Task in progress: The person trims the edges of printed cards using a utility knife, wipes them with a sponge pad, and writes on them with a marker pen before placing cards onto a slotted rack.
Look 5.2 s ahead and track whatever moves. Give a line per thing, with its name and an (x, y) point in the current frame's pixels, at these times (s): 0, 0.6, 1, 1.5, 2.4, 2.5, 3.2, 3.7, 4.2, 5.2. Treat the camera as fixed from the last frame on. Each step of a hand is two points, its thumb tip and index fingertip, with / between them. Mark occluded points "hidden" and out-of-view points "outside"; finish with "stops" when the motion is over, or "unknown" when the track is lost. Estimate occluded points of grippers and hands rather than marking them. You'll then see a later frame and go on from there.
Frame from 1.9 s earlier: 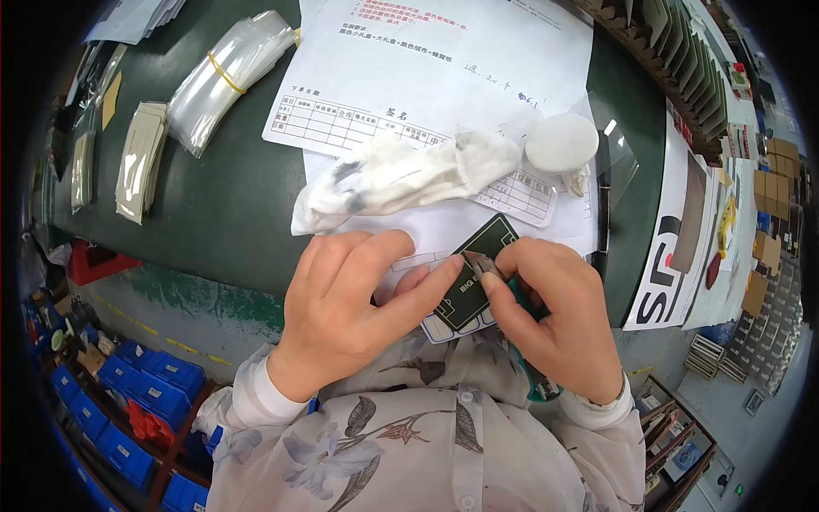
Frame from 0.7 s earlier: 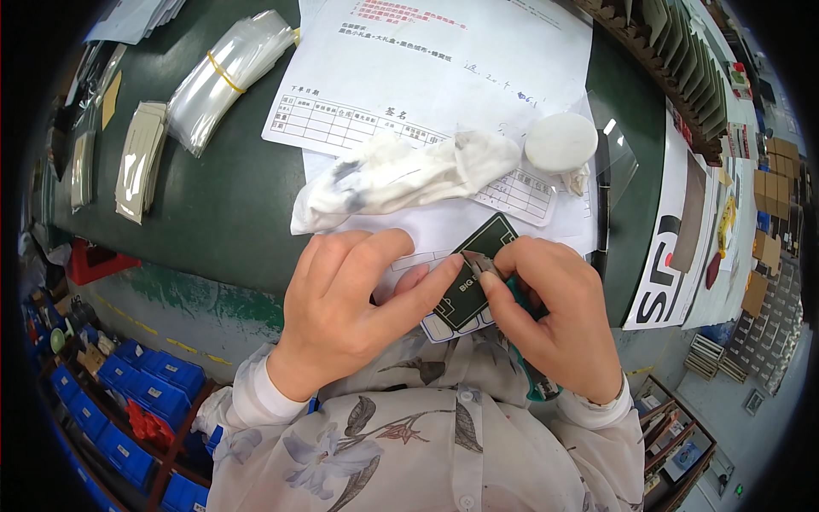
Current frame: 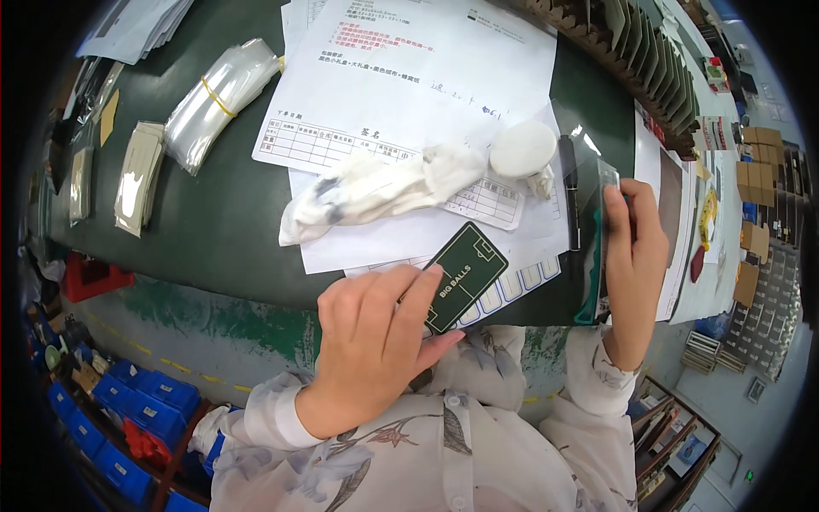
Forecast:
green and beige printed card: (458, 276) (433, 284) (404, 288) (415, 292) (442, 316) (451, 318) (430, 323) (457, 320) (483, 316) (604, 287)
teal utility knife: (599, 243) (599, 228) (598, 217) stops
round white sponge pad: (523, 152) (531, 167) (425, 268) (444, 269) (556, 285) (554, 288) (545, 251) (540, 153) (524, 149) (524, 149)
left hand: (438, 334)/(432, 269) (396, 326)/(408, 246) (394, 326)/(403, 247) (392, 325)/(403, 250) (406, 327)/(394, 263) (409, 329)/(396, 264) (410, 325)/(394, 227) unknown
right hand: (615, 193)/(613, 196) (532, 196)/(545, 176) (448, 290)/(433, 263) (477, 281)/(465, 261) (569, 286)/(564, 266) (571, 288)/(565, 268) (557, 258)/(563, 238) (560, 212)/(564, 197) (556, 270)/(548, 247) (593, 277)/(582, 269)

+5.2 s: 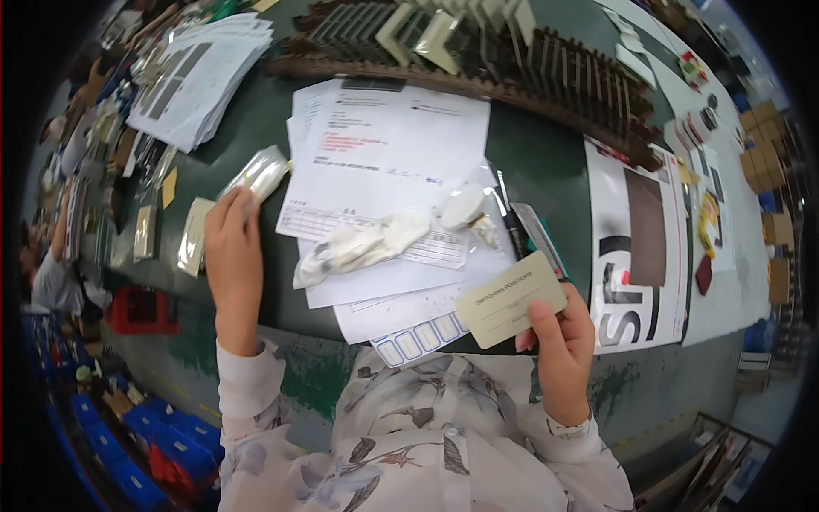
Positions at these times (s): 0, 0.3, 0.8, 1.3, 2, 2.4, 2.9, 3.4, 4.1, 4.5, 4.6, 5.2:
green and beige printed card: (511, 300) (525, 307) (517, 299) (479, 313) (199, 234) (193, 229) (192, 237) stops
teal utility knife: (540, 239) (540, 239) (540, 239) (540, 239) (540, 239) (578, 251) stops
green and beige printed card: hidden hidden hidden hidden hidden hidden hidden (532, 20) (532, 20) (532, 20) (534, 21) (487, 300)
clear plastic card sleeve: (250, 183) (242, 200) (366, 287) (414, 304) (199, 234) (193, 229) (192, 237) stops
clear plastic film scrap: (486, 183) (486, 183) (486, 183) (486, 183) (486, 183) (486, 183) (512, 196) (664, 165) (690, 169) (697, 186) stops
left hand: (252, 209)/(245, 196) (244, 205)/(239, 204) (352, 281)/(360, 270) (407, 307)/(411, 286) (184, 220)/(185, 212) (179, 218)/(174, 211) (493, 327)/(536, 304) (490, 307)/(529, 285) (495, 319)/(527, 301) (433, 320)/(430, 317) (433, 321)/(431, 318) (462, 354)/(456, 301)
right hand: (541, 303)/(533, 299) (553, 315)/(542, 305) (545, 322)/(534, 302) (505, 337)/(498, 315) (546, 288)/(563, 243) (578, 269)/(593, 241) (515, 195)/(528, 183) (686, 163)/(687, 162) (708, 136)/(699, 141) (523, 32)/outside (516, 36)/outside (458, 337)/(491, 222)

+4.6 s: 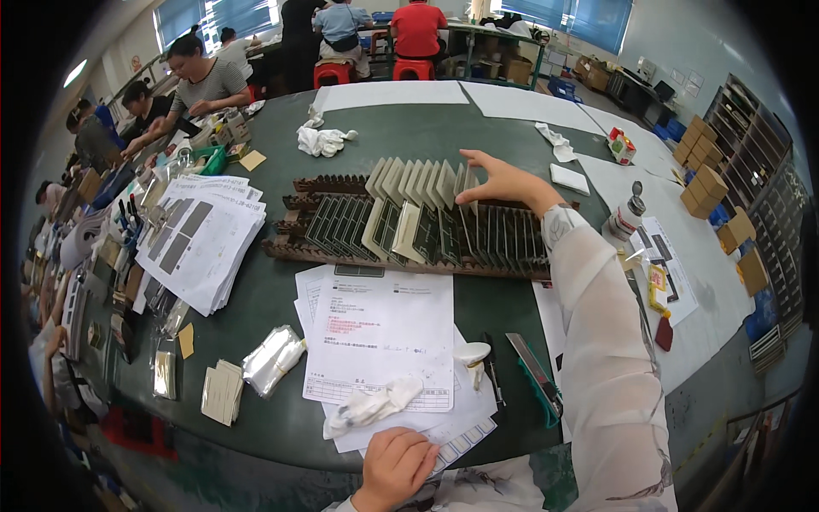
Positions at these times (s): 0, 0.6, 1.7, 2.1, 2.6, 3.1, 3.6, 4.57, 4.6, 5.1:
green and beige printed card: (470, 187) (465, 429) (461, 473) (453, 450) (524, 437) (580, 311) (556, 401) (429, 439) (430, 442) (455, 413)
left hand: (431, 447)/(429, 446) (458, 466)/(445, 433) (427, 478)/(440, 461) (425, 464)/(428, 451) (476, 466)/(480, 460) (539, 470)/(564, 444) (446, 450)/(464, 424) (399, 427)/(401, 418) (403, 428)/(405, 422) (439, 448)/(442, 424)
right hand: (458, 202)/(462, 152) (450, 456)/(456, 386) (447, 443)/(468, 460) (478, 451)/(477, 443) (535, 446)/(525, 433) (599, 318)/(592, 309) (582, 406)/(569, 389) (442, 442)/(440, 440) (444, 443)/(439, 440) (449, 442)/(456, 417)

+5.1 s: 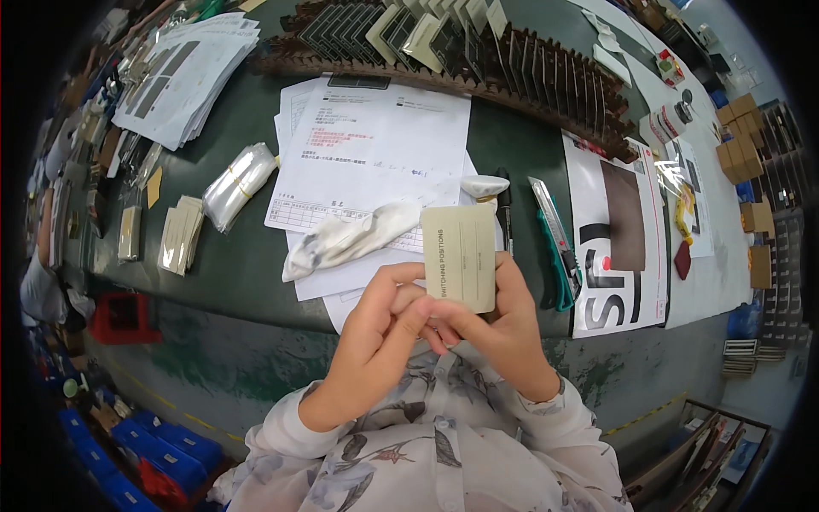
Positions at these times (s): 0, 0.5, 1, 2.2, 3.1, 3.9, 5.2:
green and beige printed card: (458, 259) (451, 289) (449, 309) (487, 302) (601, 273) (441, 274) (460, 302)
left hand: (430, 306)/(438, 274) (410, 315)/(423, 277) (404, 312)/(422, 283) (429, 334)/(446, 285) (355, 249)/(376, 218) (391, 285)/(390, 247) (413, 346)/(406, 269)
right hand: (444, 299)/(457, 268) (477, 318)/(468, 288) (489, 285)/(480, 293) (507, 317)/(488, 301) (621, 301)/(613, 272) (463, 276)/(459, 258) (513, 255)/(504, 296)

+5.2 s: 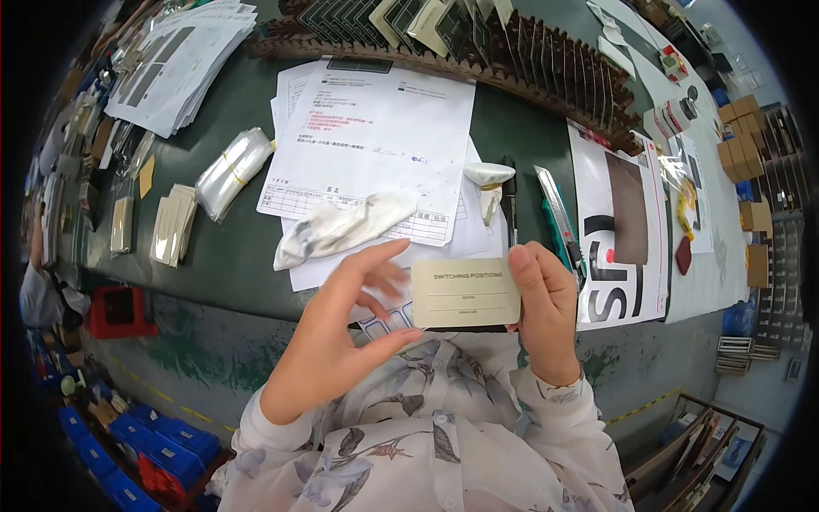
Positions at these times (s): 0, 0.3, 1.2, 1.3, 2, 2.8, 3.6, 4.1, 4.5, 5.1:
round white sponge pad: (489, 177) (489, 177) (489, 177) (489, 177) (489, 177) (464, 239) (451, 291) (423, 255) (424, 254) (422, 239)
green and beige printed card: (466, 293) (475, 299) (453, 276) (451, 279) (424, 308) (401, 274) (395, 269) (391, 277) stops
stained white cloth: (344, 228) (344, 228) (344, 228) (317, 197) (312, 188) stops
printed order form with red text: (374, 148) (374, 148) (374, 148) (368, 135) (361, 134) stops
left hand: (418, 339)/(411, 258) (429, 337)/(458, 265) (395, 306)/(388, 244) (377, 274)/(368, 218) (418, 350)/(431, 249) (410, 318)/(396, 229) (401, 316)/(395, 216) (399, 324)/(399, 227) (393, 318)/(399, 221) unknown
right hand: (522, 246)/(511, 288) (524, 261)/(502, 291) (504, 265)/(479, 256) (502, 267)/(478, 258) (483, 252)/(476, 236) (458, 253)/(470, 245) (453, 309)/(455, 280) (440, 265)/(437, 242) (452, 263)/(438, 246) (448, 252)/(433, 234)

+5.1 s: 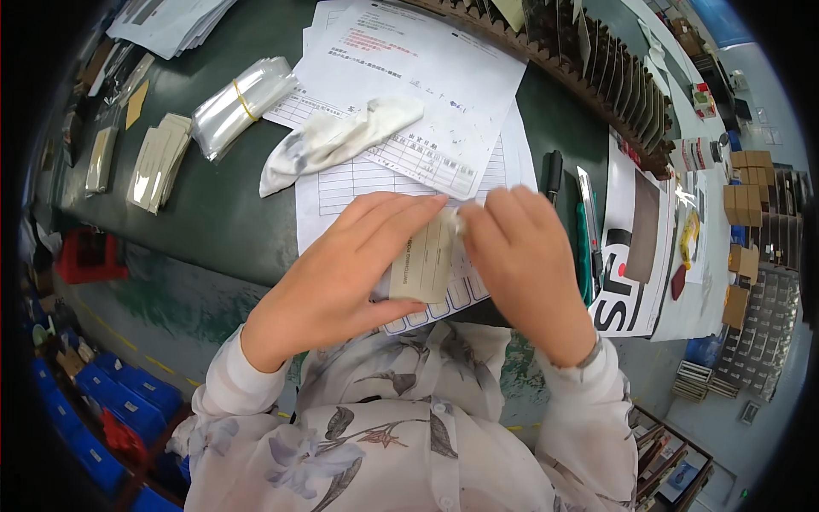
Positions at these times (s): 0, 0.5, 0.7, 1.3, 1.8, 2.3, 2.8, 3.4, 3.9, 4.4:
round white sponge pad: (459, 220) (479, 313) (519, 241) (511, 187) stops
green and beige printed card: (423, 257) (424, 258) (431, 263) (484, 267) (475, 251) (477, 253) (465, 257) (466, 255) (463, 256) (470, 259)
right hand: (479, 238)/(471, 217) (476, 333)/(477, 308) (518, 250)/(537, 235) (495, 291)/(499, 267) (526, 273)/(499, 235) (489, 268)/(525, 210) (530, 275)/(519, 222) (522, 279)/(518, 227) stops

